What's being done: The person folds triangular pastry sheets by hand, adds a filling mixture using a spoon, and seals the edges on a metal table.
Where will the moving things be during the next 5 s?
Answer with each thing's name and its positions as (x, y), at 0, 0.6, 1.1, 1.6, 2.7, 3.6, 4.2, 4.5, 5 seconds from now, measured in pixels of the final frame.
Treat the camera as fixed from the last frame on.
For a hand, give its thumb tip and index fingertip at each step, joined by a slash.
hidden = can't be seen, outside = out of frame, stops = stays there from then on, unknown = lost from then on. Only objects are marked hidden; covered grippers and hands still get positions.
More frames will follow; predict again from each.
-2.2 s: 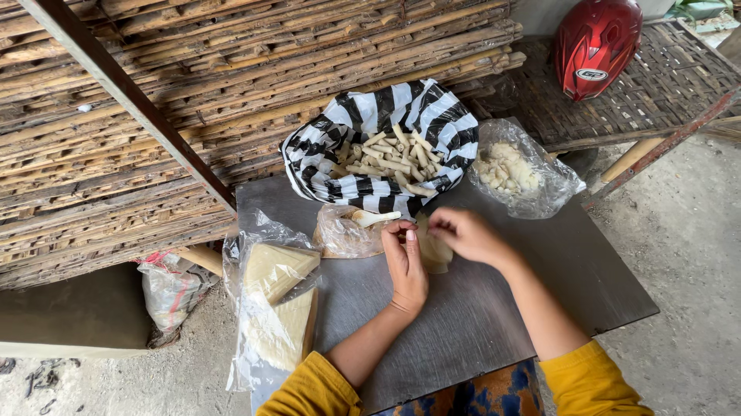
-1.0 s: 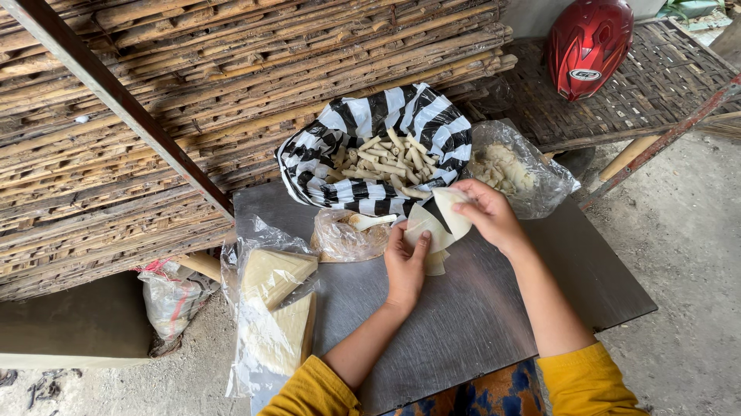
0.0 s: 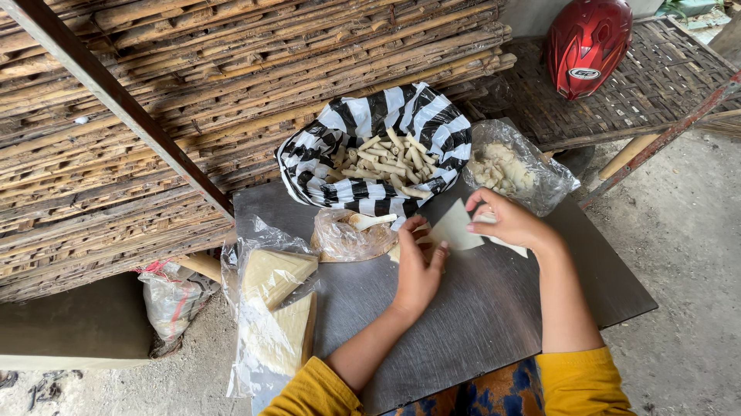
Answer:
small stack of pastry sheets: (401, 248) (409, 241) (409, 241) (409, 241) (441, 204) (427, 233) (427, 240) (419, 236) (425, 237)
triangular pastry sheet: (505, 237) (504, 233) (504, 228) (478, 224) (440, 336) stops
left hand: (445, 243)/(422, 220) (473, 274)/(455, 240) (474, 275)/(456, 244) (457, 249)/(453, 249) (424, 245)/(430, 243) (408, 233)/(419, 224) (412, 234)/(417, 221) (419, 238)/(409, 220) (426, 237)/(419, 218)
right hand: (468, 230)/(471, 211) (474, 226)/(478, 211) (475, 216)/(484, 202) (467, 205)/(464, 194) (456, 213)/(455, 205) (466, 194)/(455, 185) (479, 247)/(456, 232) (482, 250)/(456, 234) (466, 243)/(465, 215)

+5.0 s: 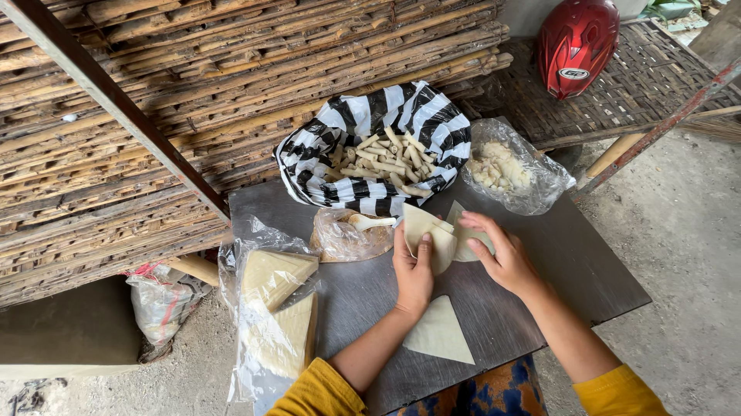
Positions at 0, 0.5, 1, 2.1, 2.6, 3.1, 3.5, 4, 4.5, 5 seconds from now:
small stack of pastry sheets: (426, 236) (424, 224) (425, 224) (444, 240) (440, 243) (430, 244) (429, 246) (414, 233) (403, 250) (403, 250)
triangular pastry sheet: (469, 243) (472, 259) (476, 254) (478, 244) stops
triangular pastry sheet: hidden hidden hidden (456, 243) (472, 268) (476, 271) (478, 272) (479, 272) (489, 270) (489, 270)
left hand: (428, 235)/(420, 217) (416, 230)/(422, 220) (416, 230)/(418, 214) (429, 232)/(444, 224) (431, 235)/(438, 223) (423, 236)/(422, 220) (425, 239)/(419, 221) (419, 237)/(402, 221) (483, 278)/(486, 260) (481, 280)/(480, 270)
right hand: (467, 242)/(467, 213) (478, 244)/(482, 232) (485, 242)/(489, 231) (469, 242)/(472, 237) (486, 258)/(478, 243) (494, 267)/(486, 259) (493, 270)/(492, 254) (494, 268)/(495, 249) (534, 190)/(536, 181) (535, 192)/(518, 169)

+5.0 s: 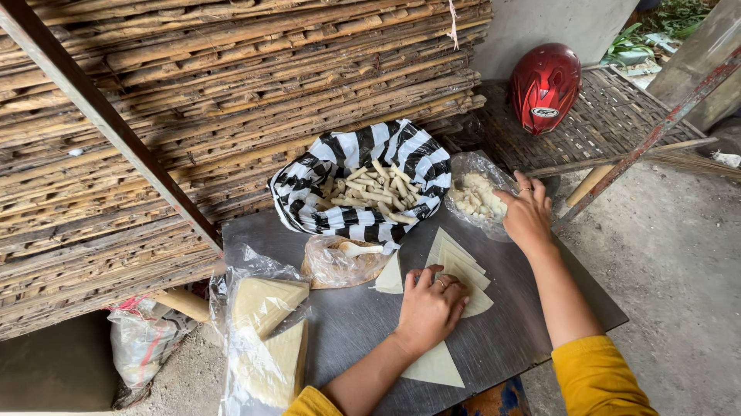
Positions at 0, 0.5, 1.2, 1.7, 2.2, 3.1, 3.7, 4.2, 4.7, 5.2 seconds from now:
right hand: (512, 216)/(495, 195) (509, 214)/(490, 204) (492, 279)/(458, 266) (500, 273)/(460, 267) (493, 268)/(452, 269) (479, 241)/(443, 229) (483, 244)/(441, 227) (484, 258)/(448, 240) (469, 250)/(444, 232) (481, 244)/(457, 240)

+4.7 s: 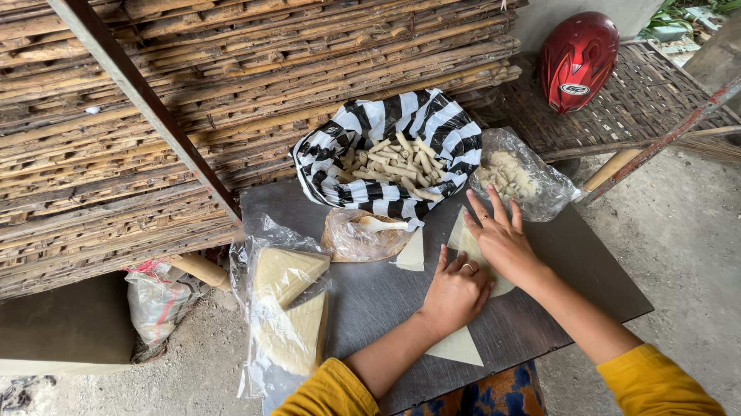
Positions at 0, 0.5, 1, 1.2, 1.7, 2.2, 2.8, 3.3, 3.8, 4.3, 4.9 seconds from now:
left hand: (488, 287)/(482, 277) (488, 286)/(479, 283) (490, 285)/(478, 287) (489, 287)/(477, 289) (490, 285)/(478, 286) (490, 285)/(478, 287) (491, 284)/(476, 286) (489, 284)/(475, 286) (492, 283)/(478, 287) (484, 291)/(480, 283) (476, 300)/(479, 276)
right hand: (494, 234)/(468, 214) (507, 229)/(482, 223) (549, 210)/(523, 192) (542, 201)/(517, 189) (507, 234)/(476, 221) (506, 231)/(474, 216) (506, 232)/(473, 224) (509, 240)/(480, 235) (520, 256)/(489, 239) (528, 264)/(490, 243) (522, 277)/(479, 258)

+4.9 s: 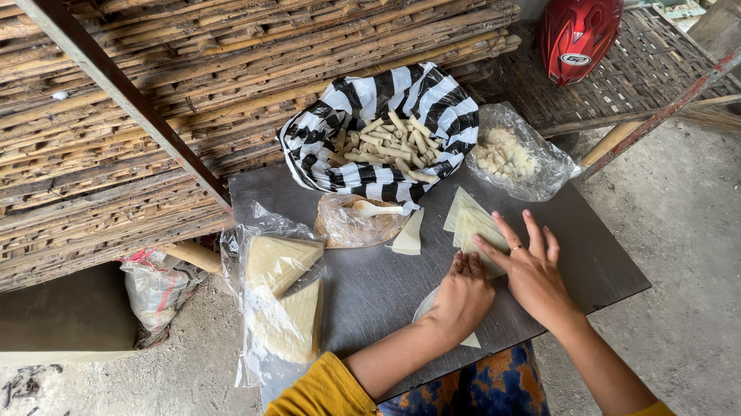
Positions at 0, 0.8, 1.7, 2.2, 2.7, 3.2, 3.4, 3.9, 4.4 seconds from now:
left hand: (473, 286)/(475, 262) (473, 287)/(474, 265) (474, 290)/(475, 269) (485, 292)/(486, 272) (485, 293)/(489, 277) (489, 289)/(492, 273) (485, 288)/(488, 272) (483, 296)/(485, 280) (478, 293)/(474, 280)
right hand: (519, 262)/(475, 243) (506, 275)/(491, 244) (500, 244)/(494, 218) (391, 213)/(380, 207) (405, 221)/(396, 208) (412, 227)/(402, 211) (400, 230)/(391, 219) (405, 218)/(401, 212) (419, 200)/(410, 198)

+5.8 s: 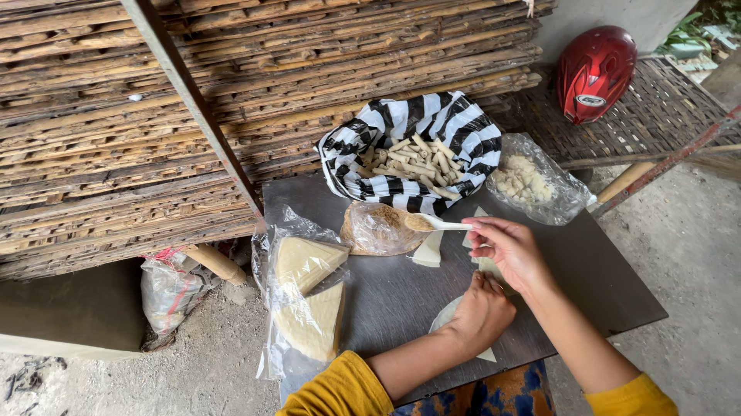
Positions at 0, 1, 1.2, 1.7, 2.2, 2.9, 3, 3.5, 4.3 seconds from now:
white plastic spoon: (439, 224) (523, 269) (522, 272) (520, 274) (520, 274) (521, 273) (521, 274) (521, 273) (529, 266)
left hand: (495, 307)/(491, 289) (503, 302)/(499, 267) (510, 304)/(509, 263) (510, 308)/(508, 269) (508, 310)/(498, 281) (504, 305)/(502, 274) (507, 307)/(504, 268) (510, 310)/(505, 269) (507, 310)/(495, 294)
right hand: (481, 226)/(468, 221) (557, 282)/(549, 274) (557, 281)/(549, 275) (557, 280)/(548, 275) (558, 280)/(549, 275) (559, 280)/(551, 275) (559, 280)/(551, 275) (558, 281)/(551, 274) (568, 280)/(560, 273)

